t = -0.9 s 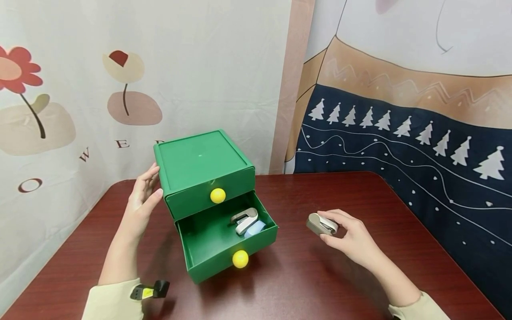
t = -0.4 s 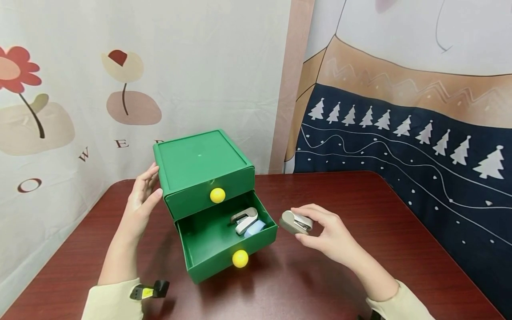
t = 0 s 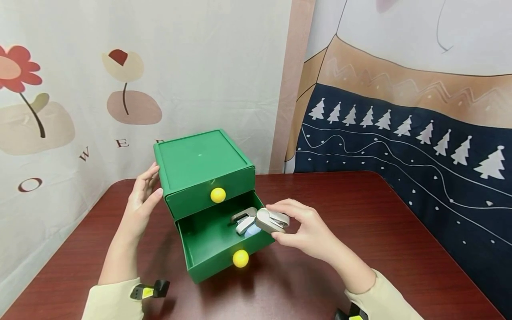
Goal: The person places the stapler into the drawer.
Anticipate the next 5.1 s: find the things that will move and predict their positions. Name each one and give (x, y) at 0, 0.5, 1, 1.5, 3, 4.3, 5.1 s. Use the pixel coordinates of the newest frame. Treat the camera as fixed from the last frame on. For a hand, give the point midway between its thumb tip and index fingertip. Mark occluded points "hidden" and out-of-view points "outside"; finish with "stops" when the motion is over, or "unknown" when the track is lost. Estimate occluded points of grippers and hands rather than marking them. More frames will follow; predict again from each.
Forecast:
gray-beige mini stapler: (272, 220) (246, 221) (231, 223) (222, 229) (229, 244) hidden hidden
green drawer with yellow knob: (229, 244) (229, 244) (229, 244) (229, 244) (230, 245) (221, 228) (215, 217)
right hand: (262, 223) (236, 223) (220, 227) (213, 232) (234, 259) (219, 236) (212, 220)

